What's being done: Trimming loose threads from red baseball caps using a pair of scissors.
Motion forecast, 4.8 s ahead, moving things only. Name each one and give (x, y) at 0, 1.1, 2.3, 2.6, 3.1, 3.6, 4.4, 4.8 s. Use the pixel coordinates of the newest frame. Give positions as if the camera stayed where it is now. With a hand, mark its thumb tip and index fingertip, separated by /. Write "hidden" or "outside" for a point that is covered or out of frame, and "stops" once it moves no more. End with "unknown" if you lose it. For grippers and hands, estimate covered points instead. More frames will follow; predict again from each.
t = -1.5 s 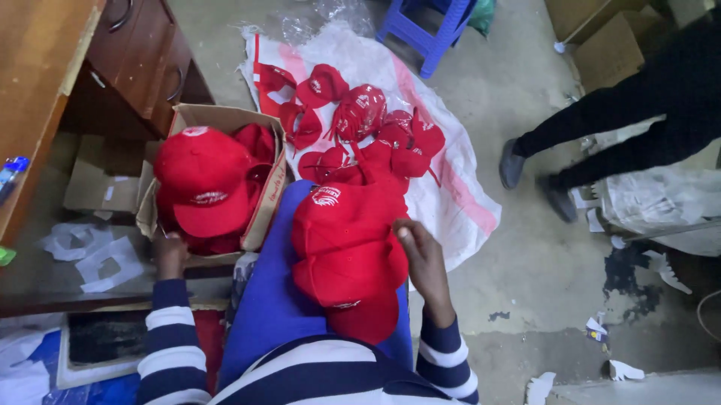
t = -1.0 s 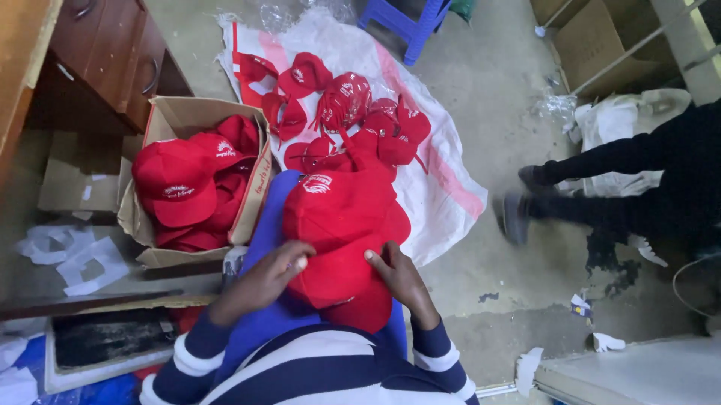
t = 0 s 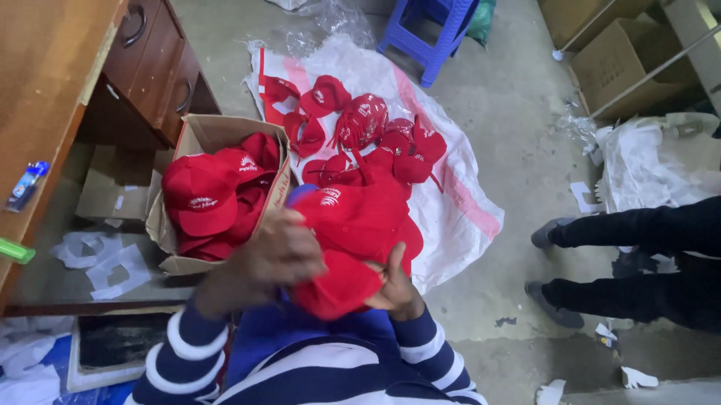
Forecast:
red baseball cap with white logos: (336, 276) (327, 265) (322, 235) (319, 237) (317, 239) stops
small purple-handled thread scissors: hidden (287, 268) (329, 255) (325, 267) (324, 264) (326, 265) (322, 255) (324, 269)
left hand: (302, 274)/(322, 275) (303, 262)/(303, 254) (330, 265)/(327, 229) (326, 274)/(322, 250) (326, 275)/(319, 249) (327, 274)/(320, 251) (319, 265)/(320, 247) (324, 276)/(321, 250)
right hand: (402, 238)/(339, 262) (341, 289)/(323, 262) (335, 259)/(334, 239) (340, 260)/(337, 248) (339, 261)/(337, 251) (336, 262)/(329, 247) (337, 262)/(348, 268) (341, 263)/(348, 265)

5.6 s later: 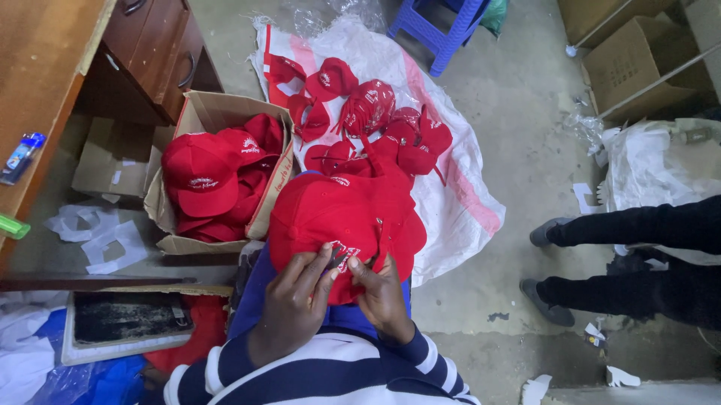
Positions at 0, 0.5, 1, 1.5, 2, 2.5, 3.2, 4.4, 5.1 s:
small purple-handled thread scissors: (333, 261) (335, 260) (335, 255) (333, 262) (337, 266) (334, 267) (335, 265) (334, 277) (341, 271)
left hand: (334, 271)/(329, 243) (330, 267)/(333, 250) (332, 268)/(330, 244) (331, 271)/(330, 247) (336, 273)/(337, 249) (325, 273)/(338, 250) (323, 271)/(336, 263) (332, 285)/(329, 261) (340, 282)/(334, 258)
right hand: (349, 259)/(355, 253) (351, 261)/(358, 262) (352, 258)/(359, 261) (354, 259)/(360, 257) (352, 262)/(352, 268) (355, 267)/(350, 248) (332, 263)/(346, 268) (371, 235)/(362, 240) (369, 237)/(360, 239)

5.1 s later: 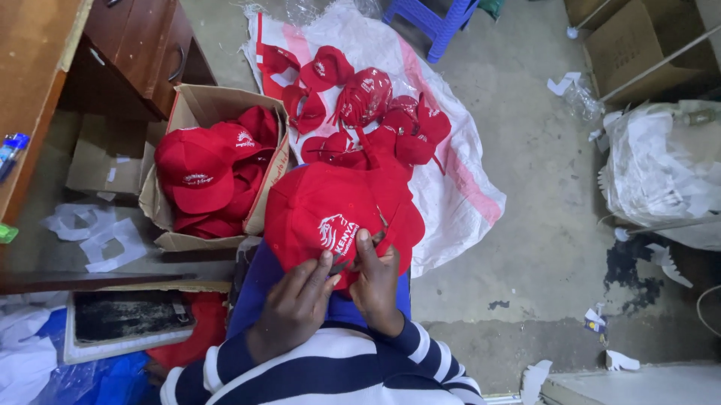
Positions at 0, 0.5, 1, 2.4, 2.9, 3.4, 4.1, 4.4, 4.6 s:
left hand: (336, 279)/(328, 255) (329, 275)/(324, 253) (327, 272)/(319, 246) (330, 269)/(321, 248) (331, 271)/(321, 247) (329, 277)/(323, 248) (328, 278)/(323, 248) (324, 269)/(325, 249) (328, 277)/(323, 251)
right hand: (365, 233)/(355, 234) (366, 232)/(361, 258) (373, 236)/(357, 250) (374, 246)/(357, 242) (378, 247)/(365, 248) (389, 247)/(375, 226) (385, 248)/(371, 227) (378, 251)/(361, 237) (384, 247)/(366, 227)

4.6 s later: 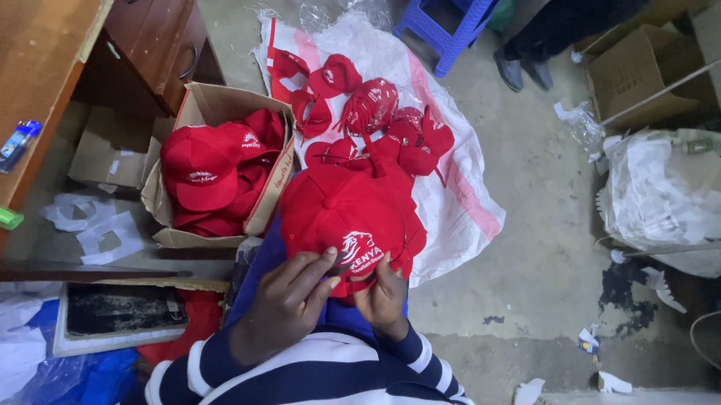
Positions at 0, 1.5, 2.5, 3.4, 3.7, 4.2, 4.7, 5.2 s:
red baseball cap with white logos: (341, 227) (342, 227) (347, 283) (359, 209) (361, 228) (360, 231) stops
small purple-handled thread scissors: (336, 269) (333, 259) hidden (290, 243) (251, 254) (292, 249) (331, 245) (328, 244)
left hand: (336, 278)/(333, 252) (328, 269)/(333, 251) (313, 231)/(341, 207) (294, 232)/(289, 217) (261, 234)/(273, 252) (327, 253)/(339, 229) (330, 253)/(331, 219) (325, 253)/(329, 224)
right hand: (390, 252)/(373, 232) (390, 263)/(386, 238) (371, 253)/(366, 253) (420, 243)/(389, 244) (402, 270)/(378, 252) (405, 276)/(389, 237) (400, 280)/(380, 246) (390, 284)/(371, 247)

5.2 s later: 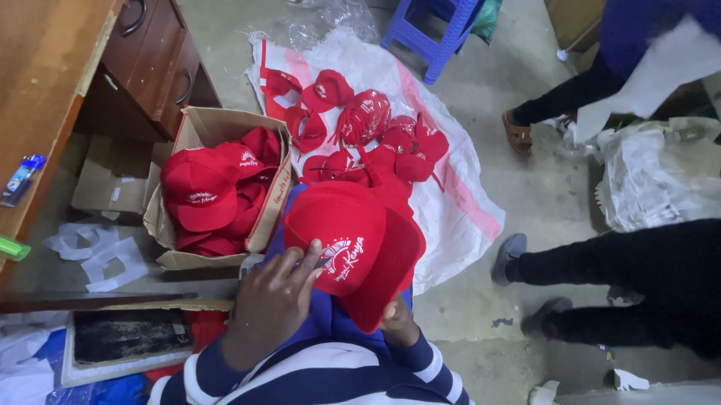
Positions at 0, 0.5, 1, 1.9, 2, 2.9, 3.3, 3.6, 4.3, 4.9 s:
red baseball cap with white logos: (350, 250) (349, 249) (350, 251) (341, 248) (342, 247) (339, 249) (340, 248) (338, 249) (336, 253) (341, 245)
left hand: (317, 272)/(320, 243) (317, 268)/(325, 245) (320, 266)/(325, 245) (330, 274)/(325, 255) stops
right hand: (386, 297)/(365, 261) (403, 298)/(388, 256) (398, 313)/(385, 263) (380, 324)/(355, 266) (380, 323)/(356, 266) (365, 333)/(354, 269) (366, 329)/(354, 271) (364, 331)/(354, 265) (365, 330)/(351, 262) (373, 323)/(346, 259)

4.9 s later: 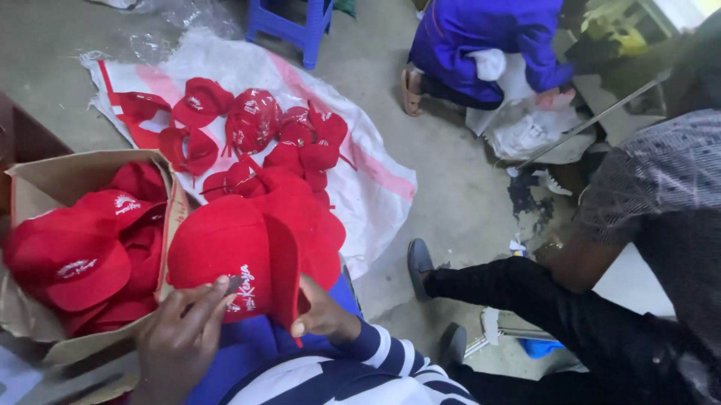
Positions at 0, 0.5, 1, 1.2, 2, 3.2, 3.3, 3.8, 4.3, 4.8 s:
red baseball cap with white logos: (237, 261) (248, 257) (250, 251) (251, 245) (231, 261) (205, 333) (200, 344) (215, 312) (226, 311) (208, 310)
small purple-handled thread scissors: (230, 287) (199, 309) (162, 335) (208, 315) hidden hidden hidden hidden hidden (192, 364)
left hand: (224, 294)/(229, 281) (212, 294)/(220, 262) (185, 305)/(183, 274) (229, 294)/(228, 270) (144, 340)/(159, 322) outside/(162, 404) outside (243, 377)/(263, 350) (297, 373)/(298, 367) (229, 339)/(233, 336)
right hand: (292, 328)/(252, 272) (306, 289)/(291, 280) (322, 266)/(288, 246) (283, 311)/(294, 266) (353, 215)/(290, 208) (252, 318)/(236, 310) (248, 337)/(228, 322) (277, 279)/(271, 281) (277, 270)/(276, 274) (267, 300)/(245, 278)

